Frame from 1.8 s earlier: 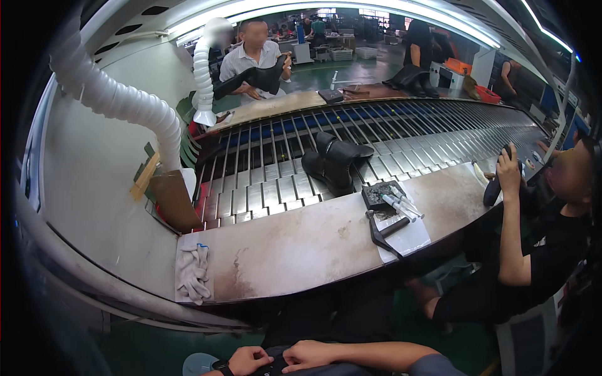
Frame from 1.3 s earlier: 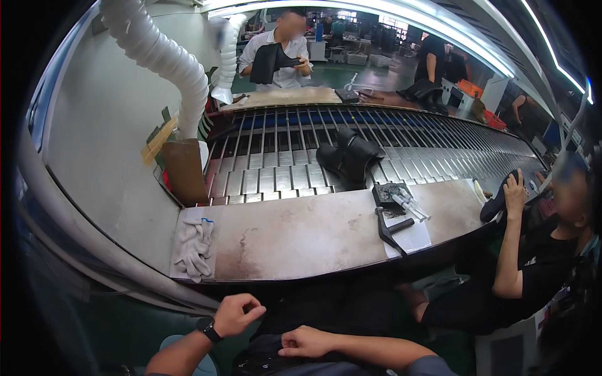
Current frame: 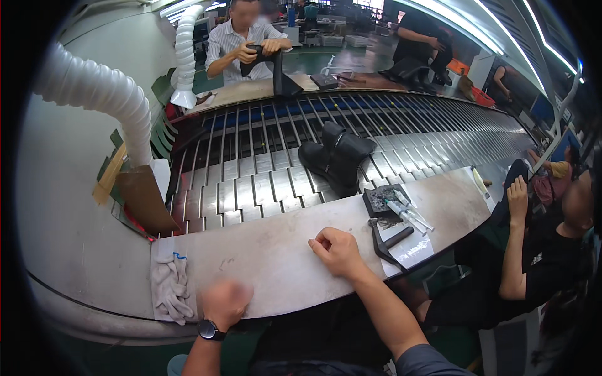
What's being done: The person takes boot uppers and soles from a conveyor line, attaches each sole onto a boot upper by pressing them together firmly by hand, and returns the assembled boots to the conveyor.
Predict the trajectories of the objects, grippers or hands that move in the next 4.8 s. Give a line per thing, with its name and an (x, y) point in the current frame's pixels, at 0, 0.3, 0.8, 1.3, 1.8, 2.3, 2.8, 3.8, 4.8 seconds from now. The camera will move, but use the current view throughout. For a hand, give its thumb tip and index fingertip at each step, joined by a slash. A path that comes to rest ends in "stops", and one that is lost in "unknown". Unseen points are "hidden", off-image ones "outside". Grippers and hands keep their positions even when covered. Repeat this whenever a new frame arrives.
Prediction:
right hand: (312, 239)/(320, 242) (310, 241)/(318, 243) (309, 241)/(316, 243) (308, 241)/(316, 244) (306, 241)/(314, 244) (305, 242)/(313, 245) (303, 243)/(311, 246) (302, 244)/(310, 246) (295, 246)/(304, 248)

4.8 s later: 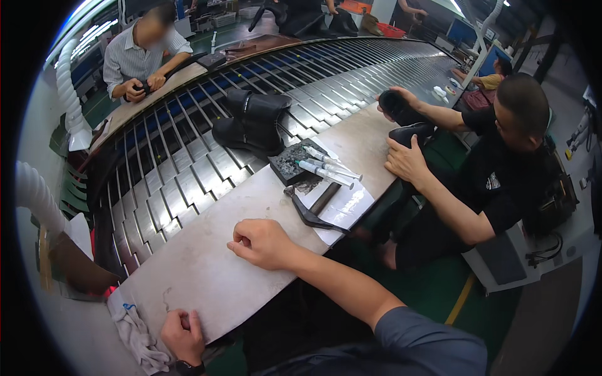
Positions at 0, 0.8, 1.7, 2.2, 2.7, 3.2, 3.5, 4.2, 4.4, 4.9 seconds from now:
left hand: (193, 311)/(187, 315) (189, 314)/(184, 319) (189, 316)/(184, 321) (190, 317)/(182, 322) (189, 318)/(181, 322) (202, 334)/(196, 340) outside/(242, 375) outside outside outside
right hand: (233, 241)/(243, 239) (229, 244)/(240, 240) (230, 246)/(240, 243) (228, 247)/(239, 244) (226, 249)/(236, 247) (225, 249)/(235, 248) (222, 252)/(232, 251) (219, 255)/(229, 252) stops

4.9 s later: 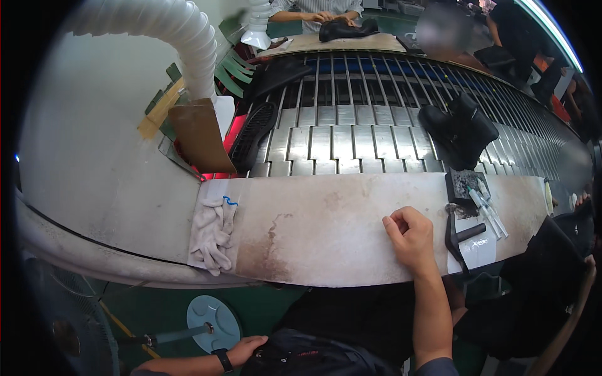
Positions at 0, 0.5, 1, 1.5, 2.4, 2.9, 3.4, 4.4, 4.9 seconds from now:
black rubber boot sole: (253, 136) (253, 136) (253, 136) (253, 136) (253, 136) (253, 136) (253, 136) (298, 122) (317, 221)
left hand: (265, 334)/(273, 340) (273, 344)/(275, 337) (253, 331)/(260, 337) (251, 328)/(258, 334) (278, 272)/(274, 270) (282, 265)/(275, 263) (279, 270)/(273, 257) (285, 144)/(279, 124) (286, 232)/(276, 149)
right hand: (387, 217)/(394, 220) (383, 218)/(390, 222) (374, 219)/(382, 223) (372, 219)/(380, 222) (366, 216)/(374, 220) (363, 219)/(371, 222) (360, 219)/(369, 223) (369, 213)/(375, 215) (330, 229)/(353, 182)

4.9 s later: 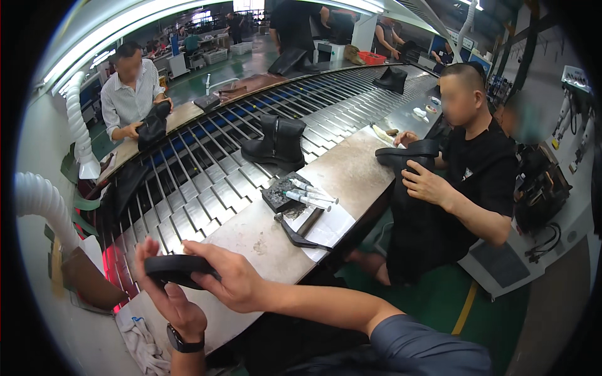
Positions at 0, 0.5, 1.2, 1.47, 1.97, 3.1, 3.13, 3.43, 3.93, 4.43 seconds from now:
black rubber boot sole: (179, 270) (214, 315) (220, 318) (198, 317) (224, 322) (252, 309) (225, 286) (215, 299) stops
left hand: (168, 287)/(139, 245) (208, 375)/(197, 337) (198, 366)/(204, 343) (190, 364)/(172, 325) (208, 357)/(216, 340) (187, 322)/(190, 306) (171, 309)/(176, 294) (164, 249)/(167, 256) (141, 219)/(134, 225) (113, 192)/(92, 198)
right hand: (198, 274)/(191, 237) (232, 339)/(209, 304) (226, 341)/(218, 322) (213, 337)/(204, 290) (236, 336)/(233, 328) (228, 306)/(224, 296) (219, 299)/(216, 288) (200, 232)/(206, 226) (227, 259)/(230, 257) (236, 276)/(233, 270)

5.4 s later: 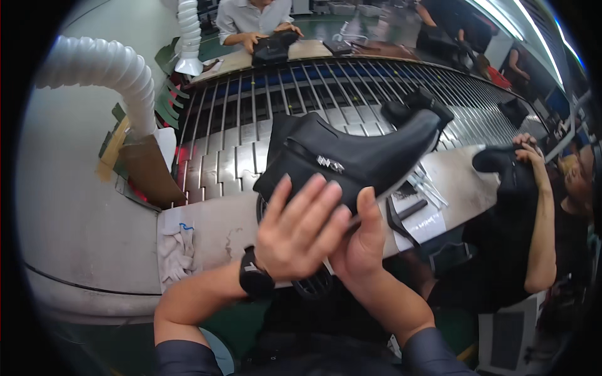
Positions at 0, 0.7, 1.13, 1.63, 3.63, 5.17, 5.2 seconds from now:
black rubber boot sole: (309, 278) (309, 278) (309, 278) (309, 278) (309, 278) (355, 286) (357, 282)
black leather boot upper with zipper: (348, 158) (352, 256) (333, 263) (345, 242) hidden (425, 249) (430, 251)
left hand: (327, 221)/(342, 200) (303, 255)/(301, 221) (242, 235)/(275, 220) (333, 263)/(341, 215) (451, 280)/(450, 252) (370, 243)/(372, 232) (371, 240)/(375, 232)
right hand: (371, 187)/(344, 167) (396, 308)/(377, 269) (387, 309)/(348, 274) (384, 264)/(345, 259) (465, 206)/(443, 205) (408, 270)/(403, 266) (410, 271)/(404, 268)

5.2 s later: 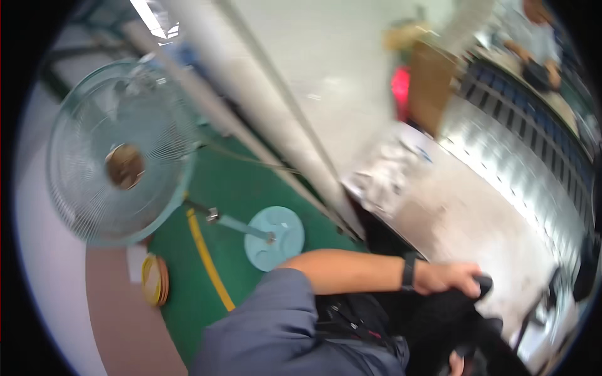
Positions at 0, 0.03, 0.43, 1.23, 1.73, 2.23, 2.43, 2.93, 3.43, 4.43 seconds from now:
black rubber boot sole: (456, 301) (454, 302) (463, 311) (466, 320) (469, 315) (509, 307) (505, 311) (498, 315) (498, 315) (507, 313)
black leather boot upper with zipper: (475, 348) (475, 353) (450, 361) (449, 350) (453, 349) (457, 341) (456, 339) (453, 341) (452, 341) (458, 350)
left hand: (470, 288)/(478, 283) (472, 287)/(479, 285) (477, 264)/(481, 289) (474, 257)/(489, 283) (467, 301)/(489, 265) (464, 335)/(519, 285) (451, 348)/(520, 298) (449, 347)/(518, 307) (452, 345)/(516, 307) (482, 342)/(521, 308)
right hand: (450, 348)/(450, 341) (449, 350)/(448, 343) (452, 357)/(453, 342) (453, 348)/(450, 333) (452, 351)/(451, 337) (438, 360)/(455, 322) (437, 359)/(455, 321) (436, 358)/(455, 321) (437, 357)/(455, 321) (449, 358)/(458, 321)

